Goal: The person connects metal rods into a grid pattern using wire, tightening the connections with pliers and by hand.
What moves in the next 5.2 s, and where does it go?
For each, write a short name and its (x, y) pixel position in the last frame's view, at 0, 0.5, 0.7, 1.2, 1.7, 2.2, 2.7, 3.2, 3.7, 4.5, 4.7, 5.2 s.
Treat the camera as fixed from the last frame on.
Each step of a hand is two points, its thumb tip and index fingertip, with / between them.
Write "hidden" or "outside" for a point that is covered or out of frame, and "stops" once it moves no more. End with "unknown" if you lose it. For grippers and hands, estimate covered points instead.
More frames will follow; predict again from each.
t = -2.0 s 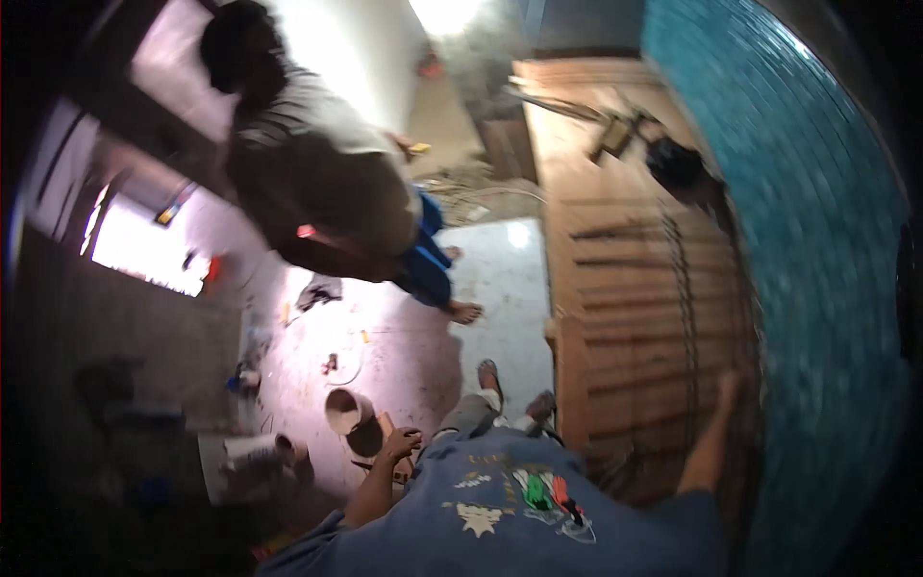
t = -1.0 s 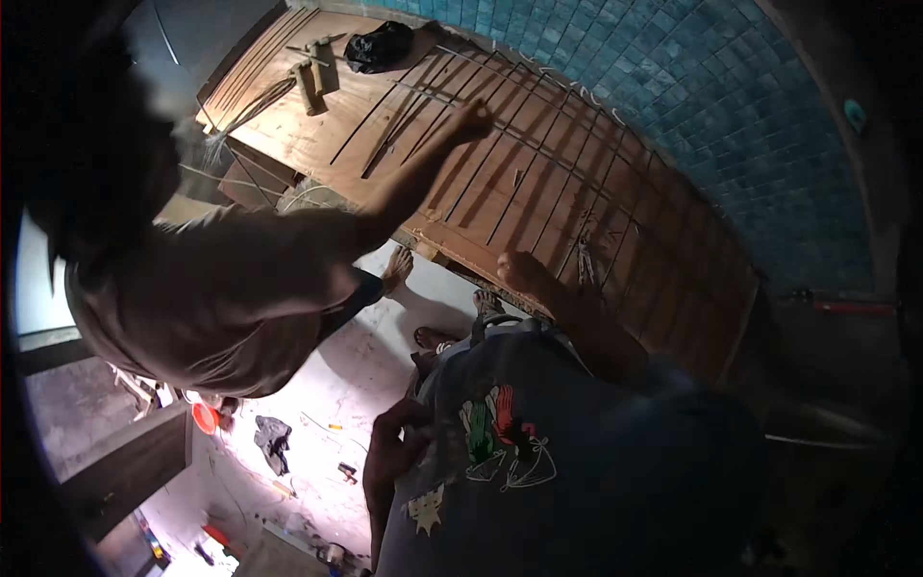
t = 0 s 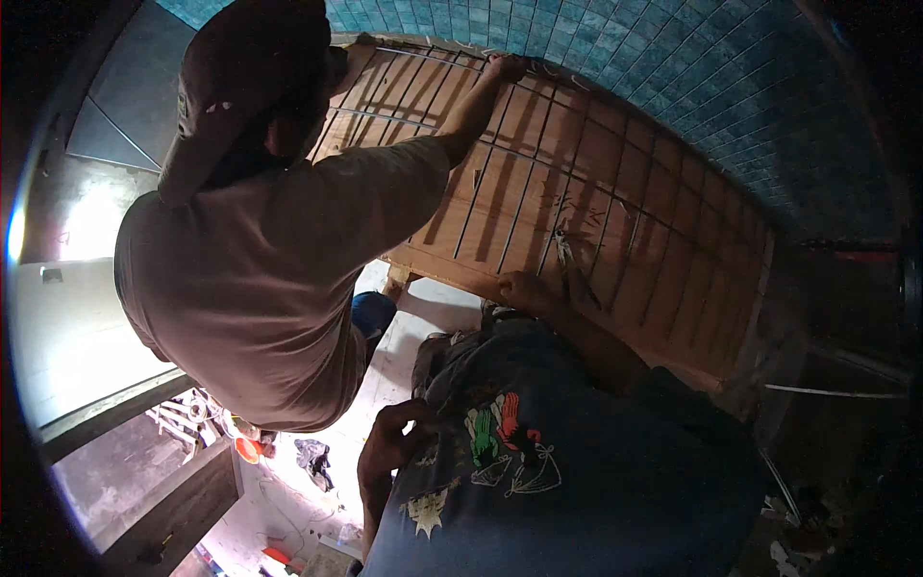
left hand: (433, 429)/(434, 422) (417, 364)/(419, 363) (427, 389)/(429, 391) (415, 392)/(417, 393) (403, 408)/(405, 410) (315, 272)/(320, 276) (328, 384)/(332, 387) (336, 416)/(342, 418) (257, 421)/(260, 420) (212, 187)/(205, 179) stops
right hand: (502, 291)/(502, 285) (504, 284)/(505, 278) (503, 272)/(506, 272) (507, 165)/(512, 145) (504, 230)/(503, 219) (513, 222)/(518, 218) (384, 240)/(383, 239) (298, 294)/(302, 290) (262, 259)/(267, 261) (249, 125)/(251, 124) (232, 133)/(233, 136) (282, 60)/(281, 71)

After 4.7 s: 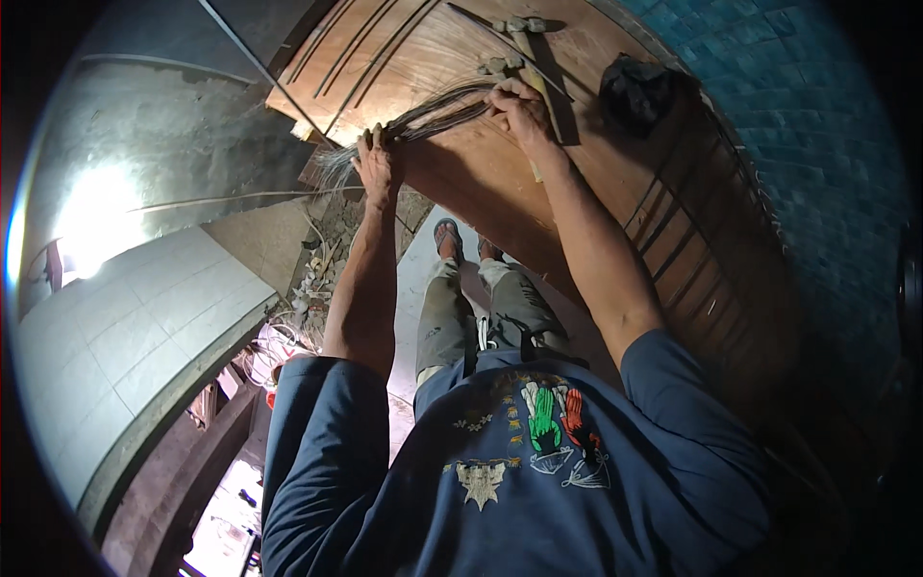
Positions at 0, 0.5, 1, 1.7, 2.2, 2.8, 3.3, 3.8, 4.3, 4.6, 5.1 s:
thin strand of tie wire: hidden hidden (604, 320) (640, 390) (660, 407) (672, 448) (683, 430) (698, 434) (713, 436) (714, 444) (686, 459)
left hand: (395, 146)/(377, 125) (388, 151)/(368, 127) (646, 270)/(644, 277) (667, 386)/(649, 382) (645, 389)/(637, 382) (659, 456)/(656, 451) (675, 433)/(669, 432) (693, 440)/(690, 437) (702, 447)/(712, 440) (793, 416)/(794, 408) (664, 365)/(661, 390)
right hand: (493, 93)/(493, 98) (691, 101)/(671, 106) (586, 344)/(595, 344) (612, 411)/(617, 405) (668, 437)/(690, 432) (678, 455)/(675, 451) (687, 437)/(690, 430) (710, 444)/(714, 439) (719, 437)/(719, 427) (683, 449)/(692, 428) (704, 492)/(695, 490)

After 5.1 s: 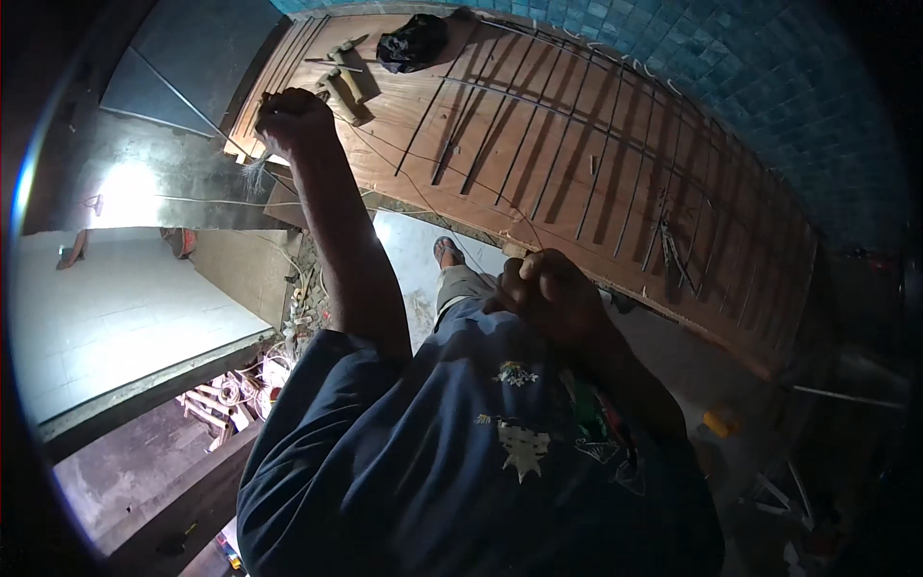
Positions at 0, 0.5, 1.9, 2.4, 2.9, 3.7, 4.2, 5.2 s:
thin strand of tie wire: (433, 209) (422, 219) (450, 139) (449, 99) (531, 139) (533, 147) (578, 127) (567, 197)
left hand: (265, 101)/(267, 111) (271, 128)/(267, 128) (389, 75)/(391, 74) (377, 74)/(385, 65) (468, 91)/(485, 98) (485, 68)/(493, 70) (488, 92)/(492, 92) (511, 137)/(508, 132)
right hand: (546, 282)/(517, 278) (543, 284)/(536, 287) (509, 199)/(508, 213) (545, 135)/(538, 145) (554, 150)/(555, 151) (595, 204)/(592, 207) (645, 164)/(646, 176) (640, 243)/(636, 238)

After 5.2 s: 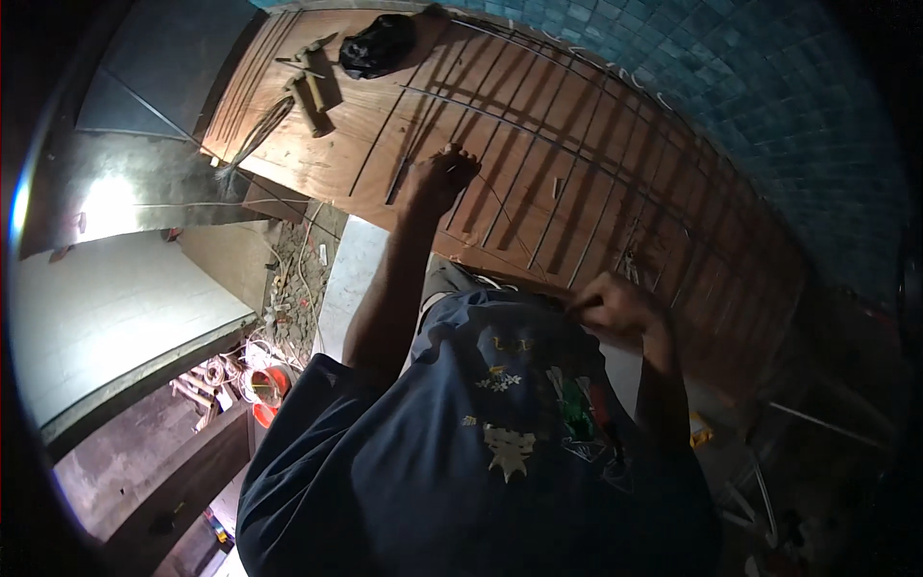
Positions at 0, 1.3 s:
thin strand of tie wire: (516, 235) (531, 206)
left hand: (465, 164)/(464, 157) (497, 163)/(494, 166)
right hand: (590, 292)/(588, 284) (584, 255)/(584, 250)

